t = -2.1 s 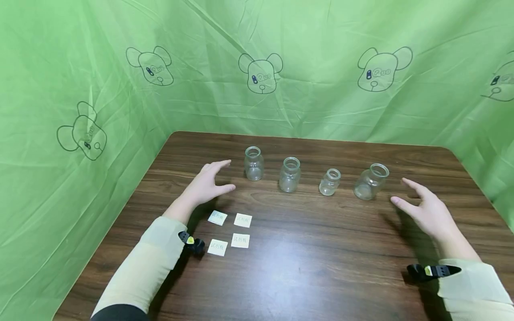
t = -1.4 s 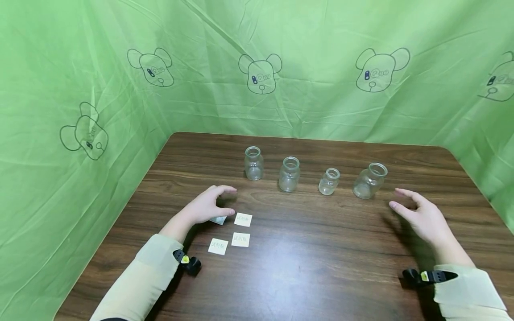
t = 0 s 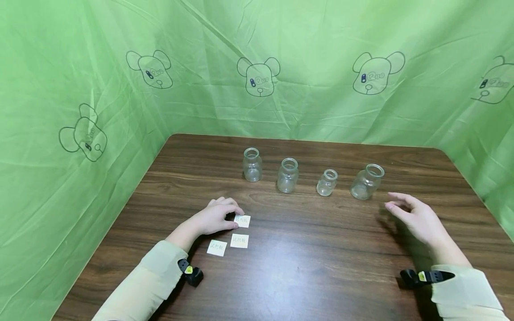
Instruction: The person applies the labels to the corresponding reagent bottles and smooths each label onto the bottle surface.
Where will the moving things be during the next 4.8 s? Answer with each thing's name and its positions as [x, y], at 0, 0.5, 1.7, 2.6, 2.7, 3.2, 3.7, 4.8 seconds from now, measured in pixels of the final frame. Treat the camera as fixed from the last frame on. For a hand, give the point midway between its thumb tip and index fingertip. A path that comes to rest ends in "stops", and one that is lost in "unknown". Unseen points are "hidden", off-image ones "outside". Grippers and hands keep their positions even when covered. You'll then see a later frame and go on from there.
white handwritten label: [242, 221] [241, 220] [269, 200] [302, 195] [304, 195] [308, 197] [311, 198] [307, 201]
left hand: [239, 223] [239, 222] [266, 201] [298, 198] [300, 197] [307, 199] [310, 203] [299, 201]
right hand: [390, 201] [387, 203] [350, 199] [314, 199] [313, 199] [313, 201] [312, 202] [318, 205]

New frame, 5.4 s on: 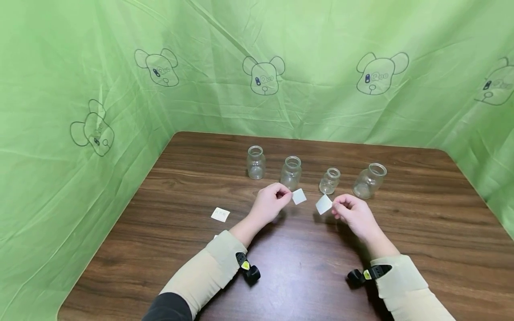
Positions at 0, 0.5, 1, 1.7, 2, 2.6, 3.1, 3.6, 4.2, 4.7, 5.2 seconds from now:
white handwritten label: [299, 196] [284, 189] [269, 186] [261, 182] [263, 182] [269, 184] [281, 189] [281, 184] [274, 187] [263, 181] [255, 176]
pale label backing paper: [324, 204] [346, 210] [356, 221] [361, 225] stops
left hand: [290, 196] [276, 190] [261, 186] [253, 183] [254, 183] [260, 184] [274, 189] [281, 193] [266, 185] [255, 181] [247, 176]
right hand: [333, 207] [355, 212] [369, 222] [374, 218] [353, 206] [306, 194] [285, 191] [284, 189] [278, 188] [269, 184] [262, 177]

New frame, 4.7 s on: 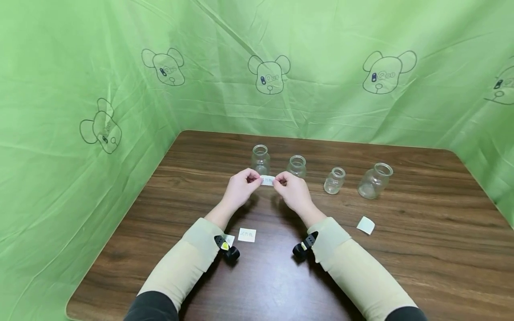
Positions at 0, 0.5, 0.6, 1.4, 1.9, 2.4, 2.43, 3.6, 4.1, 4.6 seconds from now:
white handwritten label: [267, 180] [259, 175] [259, 174] [257, 170] [258, 169] hidden hidden [256, 173] stops
left hand: [259, 180] [252, 175] [251, 174] [250, 170] [250, 169] [253, 158] [253, 159] [250, 167] stops
right hand: [273, 183] [266, 176] [266, 175] [264, 172] [265, 171] [262, 159] [262, 159] [262, 165] stops

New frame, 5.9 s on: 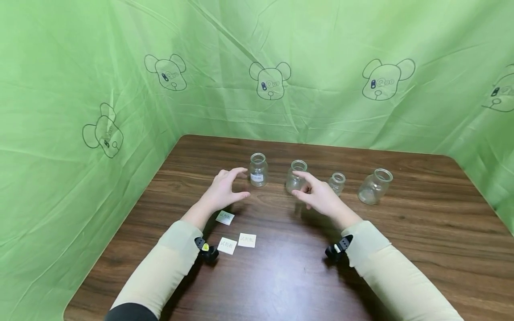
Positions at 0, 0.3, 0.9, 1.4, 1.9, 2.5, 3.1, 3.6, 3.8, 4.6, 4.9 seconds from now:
white handwritten label: [247, 240] [247, 240] [247, 240] [248, 240] [250, 233] [257, 220] [264, 206] [284, 198] [291, 198] [301, 196] [303, 196]
left hand: [246, 183] [249, 194] [249, 217] [246, 234] [248, 236] [254, 222] [263, 207] [282, 199] [290, 199] [302, 200] [304, 199]
right hand: [292, 182] [302, 186] [316, 191] [323, 193] [327, 194] [324, 196] [319, 199] [307, 203] [300, 202] [302, 200] [304, 200]

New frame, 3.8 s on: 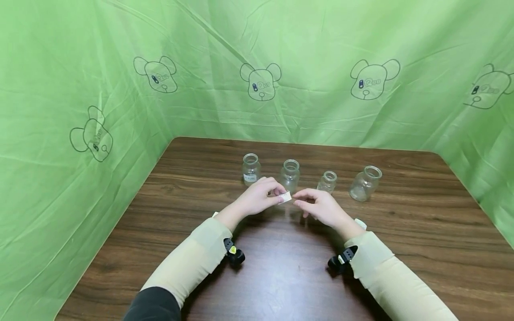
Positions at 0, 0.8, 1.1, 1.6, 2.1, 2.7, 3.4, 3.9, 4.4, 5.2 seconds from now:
white handwritten label: [284, 197] [294, 195] [296, 195] [297, 196] [297, 196] [297, 197] [299, 198] [299, 199] [297, 198] [293, 194]
left hand: [283, 198] [295, 198] [297, 197] [297, 198] [297, 197] [297, 198] [297, 200] [298, 201] [294, 199] [282, 195]
right hand: [293, 201] [295, 198] [297, 198] [298, 199] [298, 198] [298, 199] [299, 199] [299, 201] [302, 201] [319, 200]

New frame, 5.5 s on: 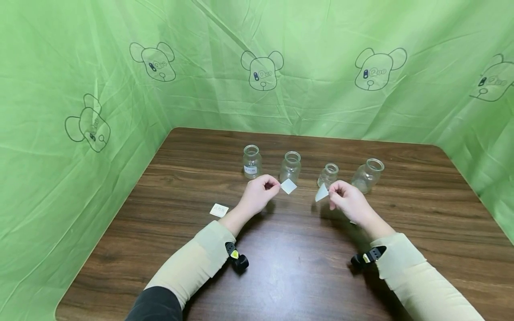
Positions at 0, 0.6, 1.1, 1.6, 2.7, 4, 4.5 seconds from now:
white handwritten label: [288, 186] [280, 183] [278, 182] [278, 182] [297, 185] [291, 183] [290, 182]
pale label backing paper: [322, 193] [350, 202] [361, 211] stops
left hand: [278, 188] [271, 185] [269, 185] [269, 184] [292, 189] [283, 182] [283, 181]
right hand: [331, 196] [360, 207] [376, 216] [382, 212] [299, 186] stops

